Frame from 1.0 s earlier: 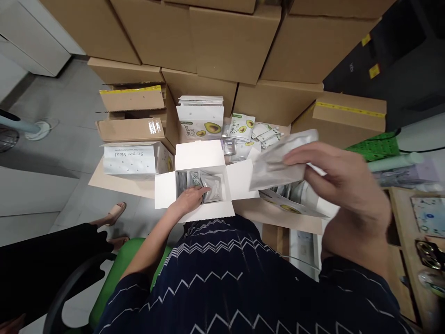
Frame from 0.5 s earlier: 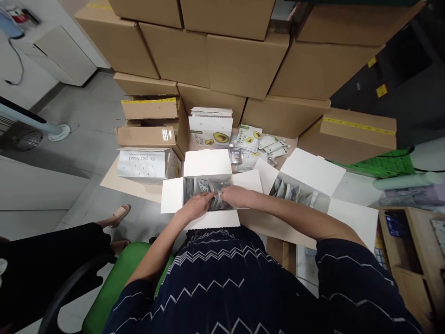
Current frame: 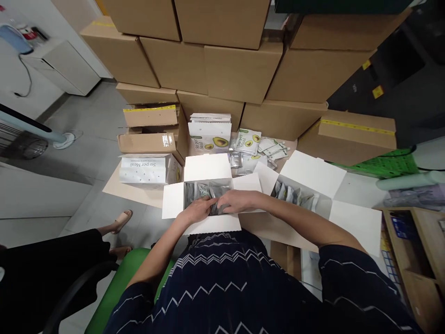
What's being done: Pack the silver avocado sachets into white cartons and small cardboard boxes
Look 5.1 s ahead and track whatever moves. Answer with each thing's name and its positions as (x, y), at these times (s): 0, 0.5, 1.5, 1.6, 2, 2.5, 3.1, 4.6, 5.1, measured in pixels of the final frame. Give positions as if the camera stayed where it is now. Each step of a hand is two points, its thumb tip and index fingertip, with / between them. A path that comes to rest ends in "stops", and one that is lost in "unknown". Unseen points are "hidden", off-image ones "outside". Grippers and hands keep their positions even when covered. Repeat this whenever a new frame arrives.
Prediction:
silver avocado sachet: hidden hidden hidden hidden (290, 201) (306, 183) (236, 192) (228, 197) (228, 197)
left hand: (208, 207)/(219, 202) (206, 207)/(219, 200) (207, 205)/(218, 198) (208, 205)/(219, 197) (208, 205)/(219, 198) (208, 206)/(220, 194) (209, 206)/(223, 197) (215, 205)/(224, 193) (213, 205)/(225, 194)
right hand: (225, 210)/(219, 214) (183, 140)/(174, 131) (288, 182)/(292, 188) (284, 193)/(287, 199) (282, 194)/(287, 200) (331, 186)/(322, 192) (242, 187)/(240, 189) (301, 187)/(303, 192) (317, 204)/(318, 206)

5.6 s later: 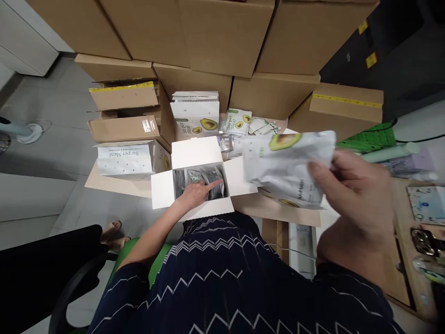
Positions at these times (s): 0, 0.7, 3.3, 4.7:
silver avocado sachet: (289, 167) (219, 179) (215, 183) (215, 183)
right hand: (309, 167)/(324, 182) (222, 177)/(222, 163) unknown

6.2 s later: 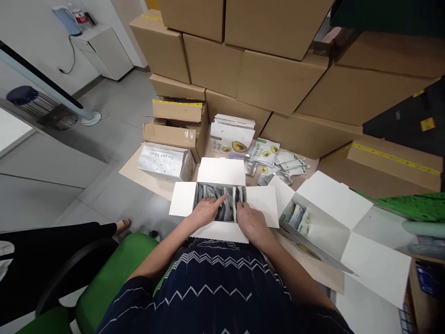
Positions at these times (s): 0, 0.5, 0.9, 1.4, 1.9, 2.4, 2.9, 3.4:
white Super Meal carton: (220, 202) (220, 202) (220, 202) (220, 202) (217, 201) (220, 197) (220, 192) (219, 201)
left hand: (214, 207)/(227, 195) (213, 209)/(225, 195) (214, 209)/(223, 195) (187, 211)/(188, 222) (182, 222)/(184, 216) (200, 216)/(201, 209) (208, 201)/(192, 171) (195, 200)/(201, 191)

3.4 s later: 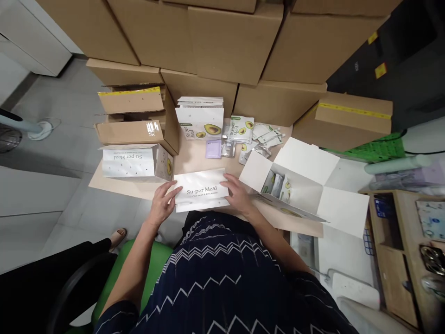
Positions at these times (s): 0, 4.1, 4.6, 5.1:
white Super Meal carton: (202, 190) (319, 157) stops
white Super Meal carton: (293, 192) (247, 145) (207, 130) (191, 182)
left hand: (177, 195)/(181, 185) (217, 133)/(220, 142) (166, 109)/(181, 123) (159, 171)/(164, 171)

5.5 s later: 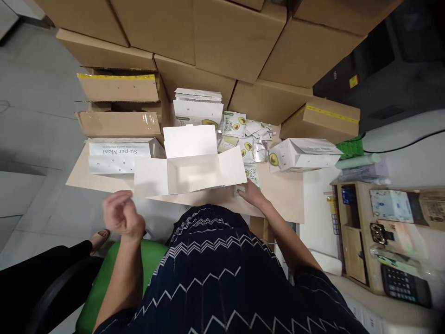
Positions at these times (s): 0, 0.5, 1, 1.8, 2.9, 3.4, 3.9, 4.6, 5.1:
white Super Meal carton: (194, 172) (195, 176) (198, 175) (211, 175) (200, 173) (195, 183) stops
silver avocado sachet: (250, 176) (248, 177) (283, 164) (197, 186) (202, 197) (200, 201) (199, 202) (197, 203) (197, 207)
left hand: (133, 195)/(135, 193) (186, 202)/(183, 191) (203, 201)/(193, 201) (194, 197)/(197, 186) (198, 200)/(194, 200) (199, 204)/(194, 207) (193, 208)/(193, 212) (193, 208)/(193, 213) (197, 209)/(193, 212)
right hand: (238, 190)/(235, 182) (248, 190)/(244, 179) (292, 174)/(288, 166) (203, 180)/(202, 185) (208, 183)/(205, 186) (217, 115)/(216, 114) unknown

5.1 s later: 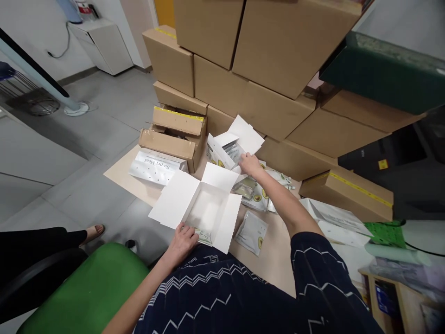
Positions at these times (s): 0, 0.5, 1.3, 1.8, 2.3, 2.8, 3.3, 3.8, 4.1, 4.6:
silver avocado sachet: hidden (231, 158) (228, 158) (229, 153) (207, 206) (202, 229) stops
silver avocado sachet: hidden hidden hidden hidden (226, 159) (226, 159) (226, 159) (228, 157) (227, 156) (217, 178)
right hand: (242, 170)/(240, 165) (222, 171)/(219, 170) (219, 146)/(219, 149) (236, 152)/(234, 155) (215, 207)/(207, 208) (202, 230)/(201, 233) (223, 166)/(221, 169) (229, 164)/(231, 164) (232, 159)/(232, 161) (237, 188)/(225, 187)

